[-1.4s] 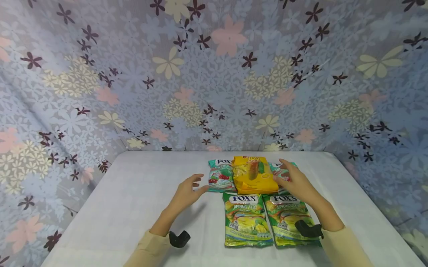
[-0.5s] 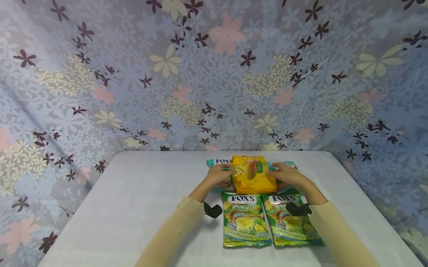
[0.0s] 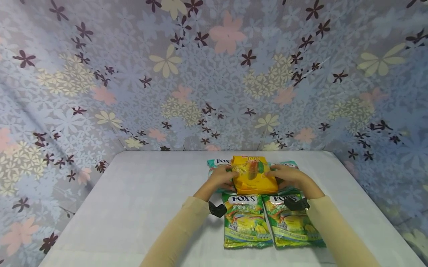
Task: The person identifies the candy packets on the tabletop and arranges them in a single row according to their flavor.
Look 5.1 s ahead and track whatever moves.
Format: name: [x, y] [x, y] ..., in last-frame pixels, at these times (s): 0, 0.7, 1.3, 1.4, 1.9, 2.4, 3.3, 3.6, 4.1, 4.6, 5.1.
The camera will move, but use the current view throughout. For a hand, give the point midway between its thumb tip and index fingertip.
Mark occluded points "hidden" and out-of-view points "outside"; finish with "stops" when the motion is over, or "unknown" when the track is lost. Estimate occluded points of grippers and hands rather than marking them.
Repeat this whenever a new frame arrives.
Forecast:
yellow mango candy packet: [253, 174] [254, 174] [253, 170] [252, 169] [245, 172] [238, 175] [214, 181] [203, 180] [187, 179] [172, 177] [162, 177]
left hand: [241, 169] [239, 168] [239, 165] [238, 163] [233, 166] [225, 171] [202, 179] [192, 179] [176, 177] [161, 173] [152, 172]
right hand: [272, 170] [270, 171] [273, 163] [274, 162] [267, 166] [259, 170] [236, 176] [226, 175] [208, 172] [194, 170] [183, 169]

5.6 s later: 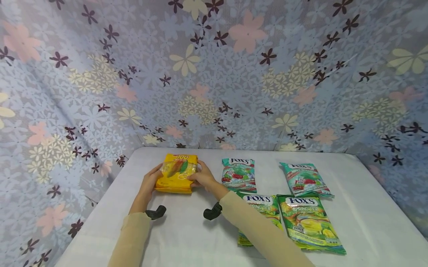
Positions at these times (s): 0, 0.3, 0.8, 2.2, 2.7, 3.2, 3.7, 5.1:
teal Fox's Mint Blossom packet: [239, 174] [239, 174] [239, 174] [240, 175] [239, 174] [240, 171] [241, 167] [249, 171]
left hand: [168, 168] [168, 168] [171, 164] [226, 176] [226, 178] [226, 175] [229, 172] [233, 170]
right hand: [198, 168] [198, 168] [202, 170] [259, 170] [257, 173] [259, 171] [262, 169] [266, 169]

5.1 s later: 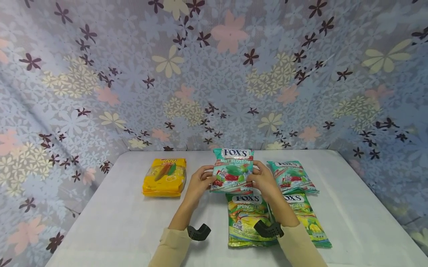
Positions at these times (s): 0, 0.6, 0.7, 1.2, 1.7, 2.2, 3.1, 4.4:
teal Fox's Mint Blossom packet: [232, 170] [232, 171] [231, 171] [232, 171] [231, 174] [224, 176] [207, 176] [206, 178]
left hand: [221, 171] [220, 172] [220, 172] [221, 171] [220, 172] [215, 178] [204, 180] [203, 181]
right hand: [253, 168] [251, 168] [251, 170] [255, 167] [251, 169] [241, 172] [222, 174] [220, 178]

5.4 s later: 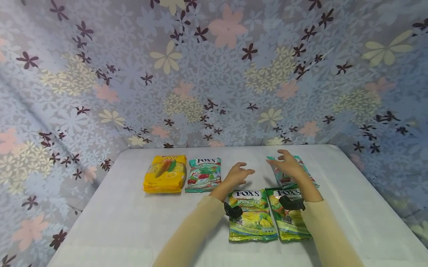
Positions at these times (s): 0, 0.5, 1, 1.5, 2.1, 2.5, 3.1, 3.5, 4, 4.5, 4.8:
teal Fox's Mint Blossom packet: [288, 174] [288, 174] [285, 173] [283, 171] [272, 166] [264, 164] [252, 163] [244, 162] [241, 163] stops
left hand: [255, 166] [272, 170] [273, 172] [269, 170] [262, 167] [255, 163] [244, 163] [239, 164] [235, 165] stops
right hand: [277, 154] [300, 158] unknown

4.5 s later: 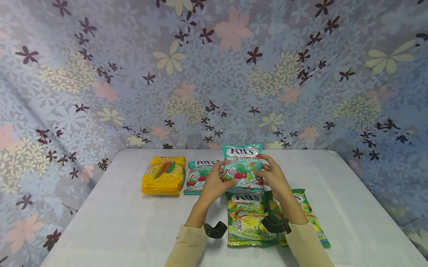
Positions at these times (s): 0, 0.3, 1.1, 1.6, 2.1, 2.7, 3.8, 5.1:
teal Fox's Mint Blossom packet: [242, 167] [242, 166] [241, 167] [238, 168] [239, 170] [238, 174] [238, 175] [245, 179]
left hand: [236, 169] [236, 169] [234, 169] [232, 170] [233, 170] [231, 172] [228, 174] [234, 206]
right hand: [262, 161] [262, 160] [260, 161] [258, 161] [259, 163] [254, 169] [252, 173] [270, 197]

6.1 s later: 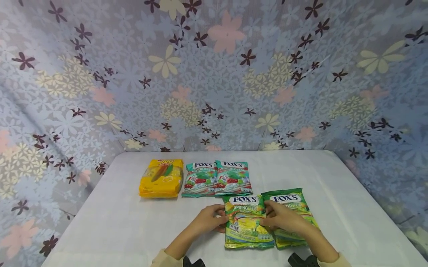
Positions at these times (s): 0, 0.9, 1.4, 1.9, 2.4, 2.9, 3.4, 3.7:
green Fox's Spring Tea packet: [247, 221] [247, 221] [246, 220] [241, 203] [241, 197] [241, 196] [243, 197] [245, 197]
left hand: [234, 211] [234, 213] [234, 212] [228, 194] [228, 192] [227, 192] [229, 193] [231, 192]
right hand: [266, 210] [264, 210] [263, 207] [261, 194] [263, 189] [263, 190] stops

